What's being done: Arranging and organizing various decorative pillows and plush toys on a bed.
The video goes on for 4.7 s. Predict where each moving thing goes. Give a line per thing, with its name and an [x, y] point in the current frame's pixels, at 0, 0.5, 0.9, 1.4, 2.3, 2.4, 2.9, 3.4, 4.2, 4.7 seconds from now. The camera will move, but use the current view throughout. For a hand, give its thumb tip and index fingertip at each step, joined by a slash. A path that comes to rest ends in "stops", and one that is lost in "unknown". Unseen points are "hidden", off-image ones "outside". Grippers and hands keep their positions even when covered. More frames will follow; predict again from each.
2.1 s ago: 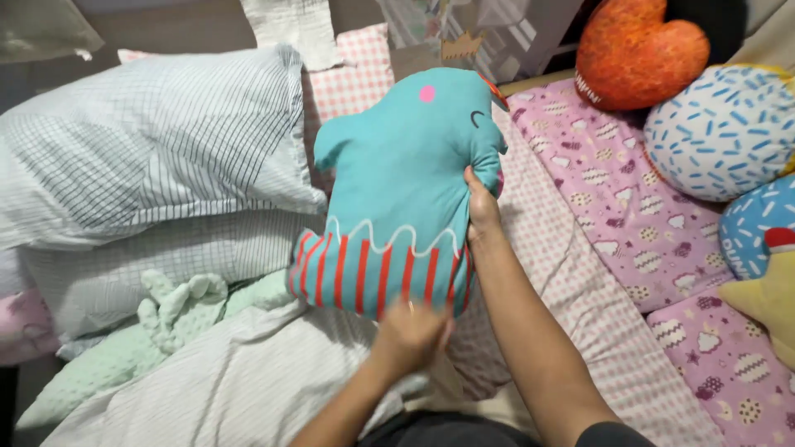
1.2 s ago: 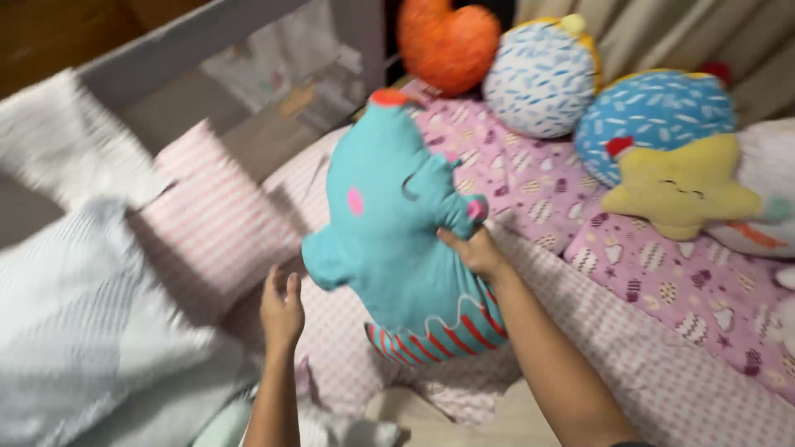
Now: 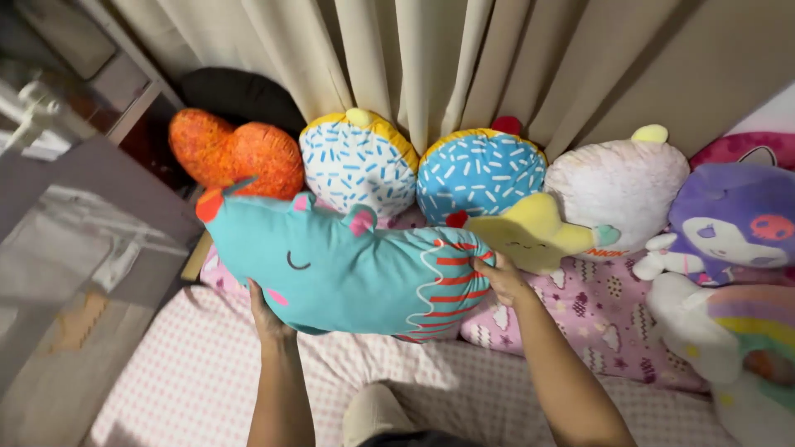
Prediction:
teal plush pillow with red stripes: [354, 271] [359, 215] [358, 217] [354, 215] [360, 203] [363, 204] [355, 210] [355, 210] hidden hidden
left hand: [247, 279]/[268, 257] [280, 214]/[297, 209] [296, 203]/[303, 215] [304, 195]/[281, 174] [357, 201]/[314, 195] [356, 206]/[315, 198] [362, 244]/[331, 232] [466, 353]/[482, 331] outside outside
right hand: [471, 260]/[467, 248] [446, 208]/[453, 206] [438, 209]/[447, 213] [438, 209]/[450, 212] [371, 240]/[374, 211] [381, 236]/[385, 205] [387, 245]/[403, 221] [498, 375]/[517, 377] outside outside

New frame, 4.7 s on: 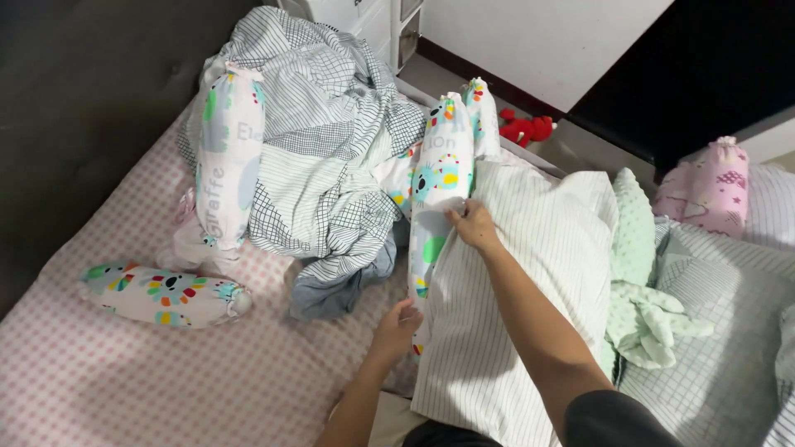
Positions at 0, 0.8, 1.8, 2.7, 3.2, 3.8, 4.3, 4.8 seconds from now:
long animal-print bolster: [437, 205] [399, 207] [334, 137] [83, 102] [186, 49] outside [69, 7] outside
left hand: [417, 315]/[411, 300] [341, 341]/[335, 330] [196, 129]/[201, 115] outside outside outside outside outside
right hand: [446, 209]/[464, 202] [386, 144]/[386, 140] [244, 92]/[238, 31] [388, 132]/[399, 120] [185, 3]/outside [310, 168]/[302, 132] [258, 114]/[263, 38] [300, 104]/[262, 143]

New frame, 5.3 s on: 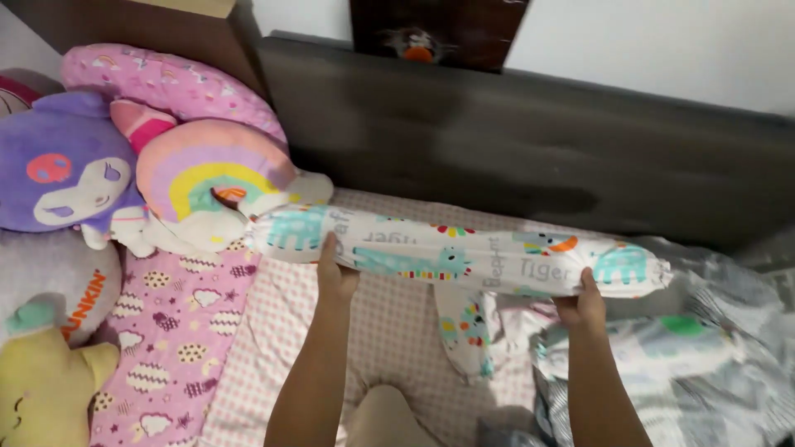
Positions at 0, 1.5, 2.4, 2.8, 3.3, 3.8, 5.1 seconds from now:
long animal-print bolster: [453, 252] [426, 207] [435, 211] stops
small lion-print bolster: [465, 325] [465, 325] [640, 290] outside outside outside outside
left hand: [331, 234]/[338, 220] [349, 213]/[367, 217] [619, 252]/[616, 239] outside outside outside outside
right hand: [589, 268]/[573, 260] [499, 232]/[499, 236] [642, 363]/[647, 326] outside outside outside outside/[701, 421]

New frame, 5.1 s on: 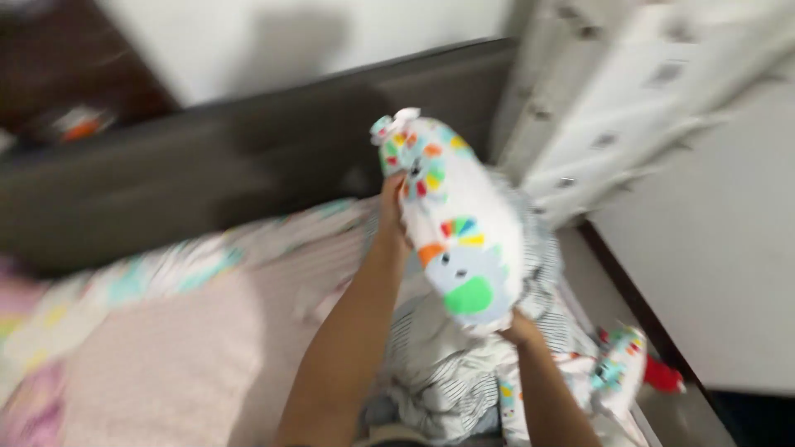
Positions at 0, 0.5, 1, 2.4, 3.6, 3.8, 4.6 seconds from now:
small lion-print bolster: [453, 223] [175, 364] outside [4, 386] [148, 308] stops
small bolster with Giraffe lettering: [406, 265] [406, 265] [406, 265] [406, 265] [435, 265] [480, 252] [502, 267]
left hand: [402, 173]/[425, 162] [159, 298]/[183, 282] [72, 408]/[76, 387] [129, 415]/[79, 417] [419, 326]/[413, 309] [458, 295]/[442, 261] [484, 257]/[502, 245]
right hand: [474, 325]/[465, 305] [244, 340]/[242, 322] [87, 404]/[100, 380] [117, 337]/[138, 321] [426, 285]/[429, 285] [490, 261]/[479, 260] [532, 295]/[535, 301]

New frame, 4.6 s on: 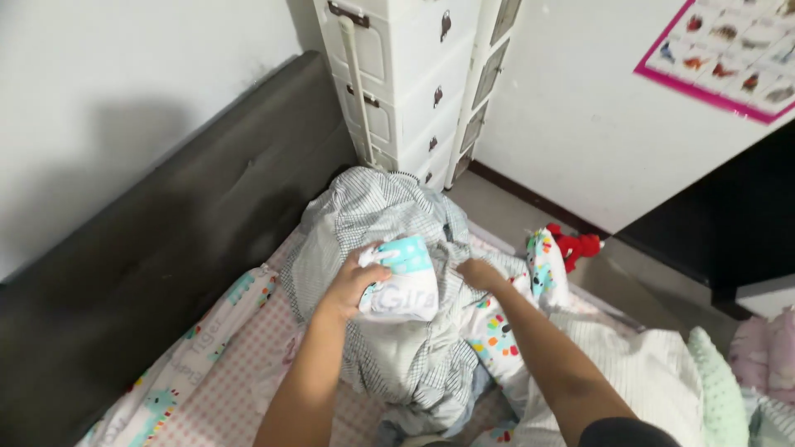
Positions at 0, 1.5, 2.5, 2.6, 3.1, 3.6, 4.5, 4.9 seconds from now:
small bolster with Giraffe lettering: [397, 281] [367, 276] outside outside outside outside outside outside
left hand: [382, 277]/[392, 256] [310, 242]/[325, 210] outside outside outside outside outside outside
right hand: [451, 269]/[458, 270] [434, 318]/[416, 302] outside outside outside outside outside outside

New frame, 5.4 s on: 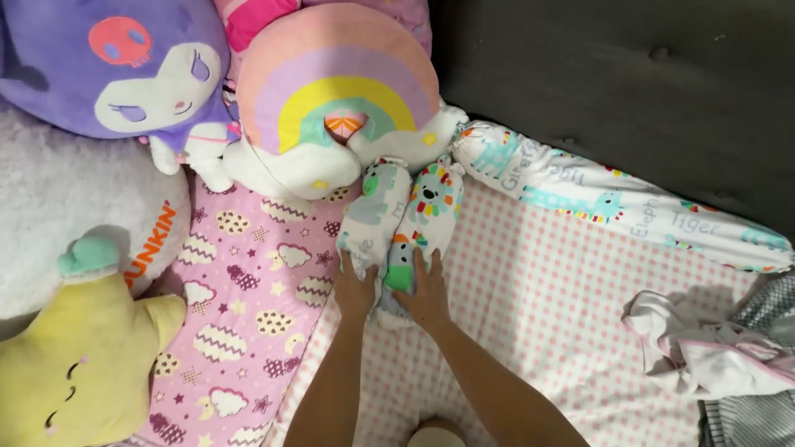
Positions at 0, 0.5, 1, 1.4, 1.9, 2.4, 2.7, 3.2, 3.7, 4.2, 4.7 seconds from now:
small lion-print bolster: [420, 238] [439, 229] stops
left hand: [376, 270]/[341, 250] [400, 300]/[372, 271] outside outside outside outside outside outside outside outside outside
right hand: [392, 294]/[421, 247] [453, 331]/[478, 299] outside outside outside outside outside outside outside outside outside

